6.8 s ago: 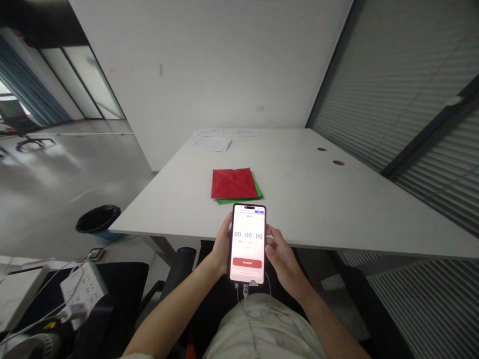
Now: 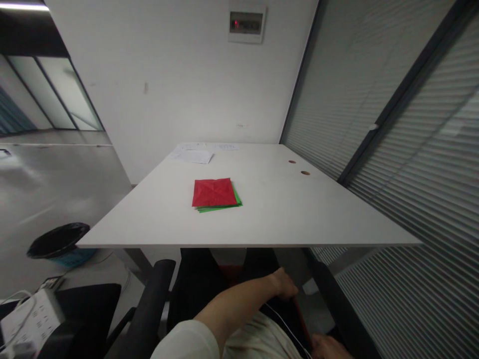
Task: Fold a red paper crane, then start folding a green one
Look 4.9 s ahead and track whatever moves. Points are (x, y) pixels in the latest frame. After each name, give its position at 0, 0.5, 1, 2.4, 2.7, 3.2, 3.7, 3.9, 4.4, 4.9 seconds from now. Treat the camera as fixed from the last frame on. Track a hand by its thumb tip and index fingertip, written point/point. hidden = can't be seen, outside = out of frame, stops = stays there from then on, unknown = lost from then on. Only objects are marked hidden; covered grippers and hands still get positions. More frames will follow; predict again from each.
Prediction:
stack of red and green paper: (217, 196) (217, 196) (217, 196) (215, 194) (195, 190) (186, 183) (188, 177) stops
red paper sheet: (214, 192) (214, 192) (214, 192) (215, 195) (194, 191) (184, 186) stops
left hand: (287, 298)/(290, 295) (249, 301)/(250, 304) (215, 194)/(217, 200) (200, 187)/(196, 184) (182, 185)/(182, 181) (176, 182)/(172, 173) (237, 215)/(245, 200) (235, 215)/(244, 200) (236, 214)/(242, 203) (174, 180)/(168, 177)

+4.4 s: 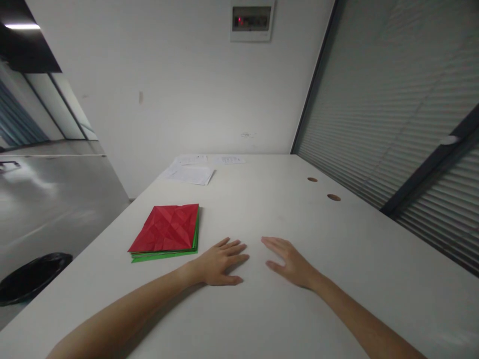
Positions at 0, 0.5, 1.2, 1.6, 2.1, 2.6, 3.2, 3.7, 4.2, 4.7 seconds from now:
red paper sheet: (168, 228) (168, 228) (160, 221) (158, 224) (158, 222) (177, 204) (250, 235) (255, 249) stops
left hand: (240, 281)/(250, 259) (156, 217)/(150, 211) (149, 218)/(146, 214) (149, 217)/(146, 213) (151, 211)/(148, 206) (181, 235)/(176, 197) (236, 218)/(237, 218) (254, 259)/(255, 234) (245, 262)/(237, 229) (259, 253)/(254, 228)
right hand: (268, 261)/(261, 242) (257, 229)/(254, 225) (179, 221)/(186, 213) (181, 219)/(186, 215) (183, 213)/(182, 217) (196, 187)/(194, 192) (269, 230)/(274, 211) (256, 245)/(255, 228) (260, 250)/(266, 231) (251, 242)/(252, 222)

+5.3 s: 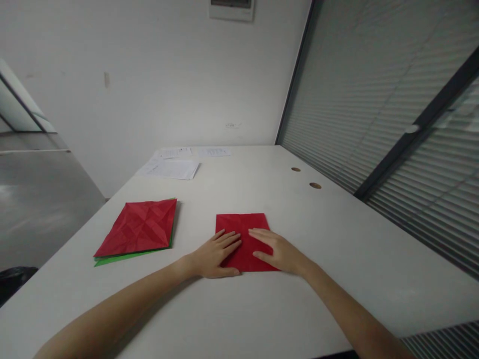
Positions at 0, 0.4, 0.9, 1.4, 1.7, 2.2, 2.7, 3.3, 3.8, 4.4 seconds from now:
red paper sheet: (244, 241) (242, 241) (249, 237) (250, 228) (252, 233) (252, 240) (259, 258) (246, 236) (244, 244) (240, 225)
left hand: (238, 276)/(244, 241) (229, 279)/(242, 241) (230, 257)/(238, 243) (227, 246)/(231, 222) (238, 264)/(246, 241) (245, 276)/(254, 252) (259, 326)/(268, 296) (231, 236)/(228, 225) (231, 247)/(231, 236) (215, 214)/(218, 215)
right hand: (254, 255)/(247, 232) (261, 272)/(246, 243) (280, 249)/(265, 241) (271, 225)/(268, 225) (273, 223)/(272, 221) (269, 227)/(270, 221) (265, 228)/(270, 227) (257, 214)/(261, 215) (253, 224)/(258, 220) (263, 205)/(260, 210)

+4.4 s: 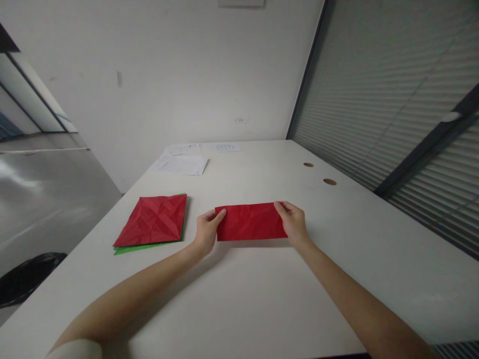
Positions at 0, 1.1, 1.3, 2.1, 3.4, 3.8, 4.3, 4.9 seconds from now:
left hand: (226, 210)/(228, 210) (219, 202)/(222, 206) (218, 202)/(221, 205) (217, 203)/(218, 205) (223, 226)/(231, 226) (238, 236)/(239, 229) (245, 242)/(254, 233) (241, 241)/(251, 231)
right hand: (274, 202)/(271, 207) (278, 202)/(275, 202) (278, 202)/(277, 200) (279, 202)/(277, 201) (266, 217)/(269, 215) (266, 218)/(269, 217) (266, 218)/(268, 217) (240, 264)/(238, 245)

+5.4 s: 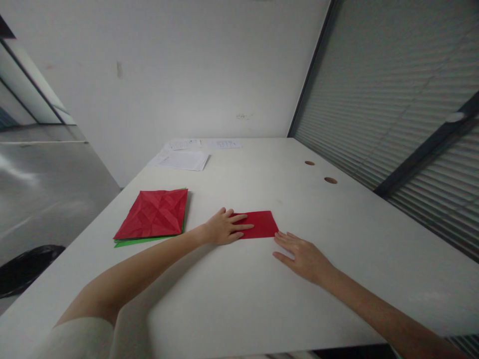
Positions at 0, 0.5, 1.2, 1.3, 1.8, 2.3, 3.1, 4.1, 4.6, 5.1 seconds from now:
left hand: (243, 234)/(254, 226) (243, 235)/(250, 230) (230, 236)/(231, 215) (229, 236)/(227, 215) (250, 234)/(248, 213) (241, 232)/(241, 213) (247, 254)/(254, 233) (237, 238)/(251, 232) (236, 241)/(251, 233) (256, 261)/(255, 236)
right hand: (274, 252)/(271, 238) (241, 211)/(241, 197) (245, 221)/(250, 206) (245, 221)/(250, 206) (246, 222)/(250, 206) (263, 219)/(268, 205) (263, 225)/(260, 218) (272, 226)/(258, 226) (268, 231)/(259, 232) (263, 232)/(257, 227)

